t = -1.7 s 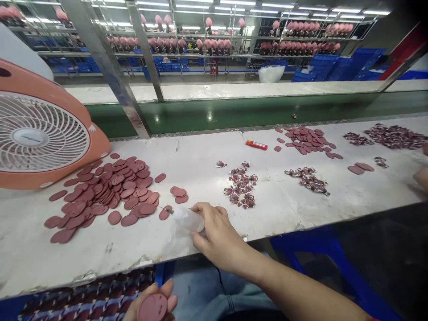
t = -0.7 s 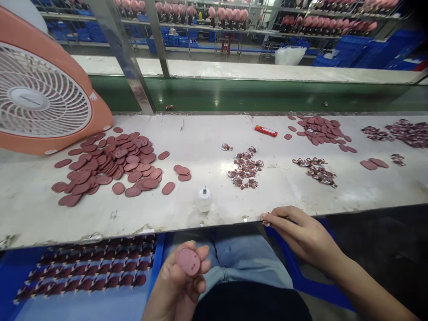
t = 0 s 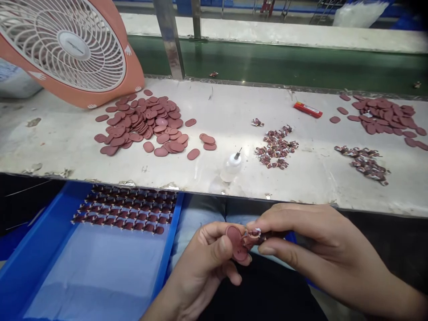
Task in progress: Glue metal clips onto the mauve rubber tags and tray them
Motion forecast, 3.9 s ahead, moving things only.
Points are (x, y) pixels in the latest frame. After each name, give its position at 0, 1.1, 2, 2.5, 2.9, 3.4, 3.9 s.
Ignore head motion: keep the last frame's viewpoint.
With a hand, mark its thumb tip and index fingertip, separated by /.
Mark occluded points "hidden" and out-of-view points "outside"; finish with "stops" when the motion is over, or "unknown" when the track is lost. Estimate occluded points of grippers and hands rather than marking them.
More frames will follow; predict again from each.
mauve oval rubber tag: (236, 243) (233, 239) (228, 235) (226, 249) (215, 246) (216, 228) (195, 214)
small maroon and silver clip: (253, 237) (238, 249) (232, 246) (236, 273) (224, 263) (222, 240) (181, 223)
left hand: (231, 236)/(242, 245) (232, 233)/(241, 246) (229, 230)/(237, 236) (226, 258)/(235, 244) (207, 259)/(227, 243) (191, 226)/(220, 216) (188, 223)/(185, 226)
right hand: (259, 244)/(245, 236) (253, 256)/(236, 254) (248, 248)/(231, 248) unknown

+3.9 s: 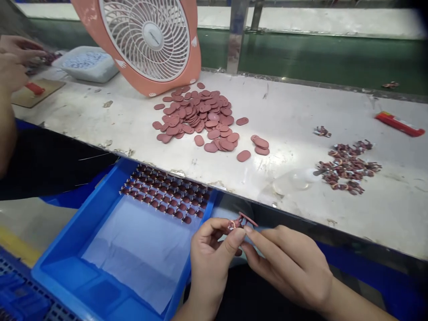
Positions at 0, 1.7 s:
left hand: (241, 227)/(234, 228) (209, 188)/(215, 177)
right hand: (249, 244)/(245, 238) (343, 143)/(319, 137)

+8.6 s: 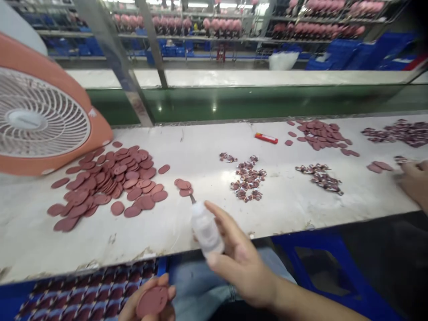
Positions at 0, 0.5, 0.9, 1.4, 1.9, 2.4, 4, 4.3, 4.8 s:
white glue bottle with needle tip: (206, 229) (198, 223) stops
mauve oval rubber tag: hidden hidden hidden (222, 306) (226, 308) (225, 306) outside (217, 310) (208, 308)
small maroon and silver clip: hidden hidden (263, 194) (228, 309) (221, 319) outside outside outside outside
right hand: (214, 245)/(206, 210) (243, 205)/(230, 195) (265, 197)/(259, 198) outside/(220, 315) outside outside outside outside outside

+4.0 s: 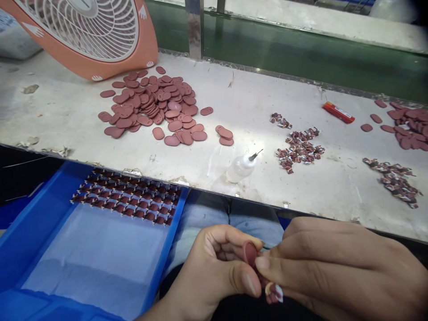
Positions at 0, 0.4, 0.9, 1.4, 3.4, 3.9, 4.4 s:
mauve oval rubber tag: (251, 256) (242, 243) (231, 239) (223, 229) hidden (53, 203) (53, 203)
small maroon and silver clip: (272, 291) (258, 272) (237, 251) (227, 241) hidden (43, 204) (43, 204)
small maroon and silver clip: hidden (203, 49) (203, 49) (203, 49) (203, 49) (293, 60) (284, 103)
left hand: (268, 282)/(260, 254) (251, 262)/(248, 250) (225, 238)/(237, 235) (197, 233)/(232, 220) unknown
right hand: (275, 287)/(267, 298) (268, 271)/(250, 268) (259, 266)/(235, 237) (236, 241)/(226, 238) (305, 93)/(301, 95) (292, 58)/(289, 68) (282, 118)/(280, 117)

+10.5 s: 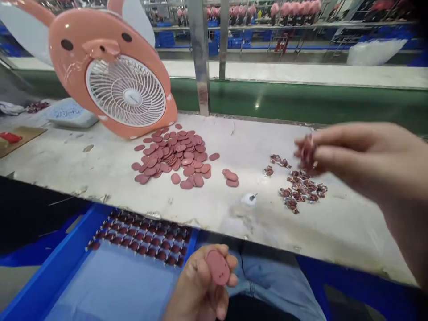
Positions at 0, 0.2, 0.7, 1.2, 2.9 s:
mauve oval rubber tag: (218, 267) (236, 290) (247, 318) (245, 306) (229, 309)
small maroon and silver clip: (307, 153) (274, 278) (259, 313) (255, 309) outside
left hand: (212, 261)/(229, 254) (225, 277)/(243, 274) (239, 303)/outside (236, 291)/(250, 315) (227, 305)/(246, 312)
right hand: (301, 149)/(296, 149) (276, 280)/(272, 272) outside (264, 308)/(255, 318) outside

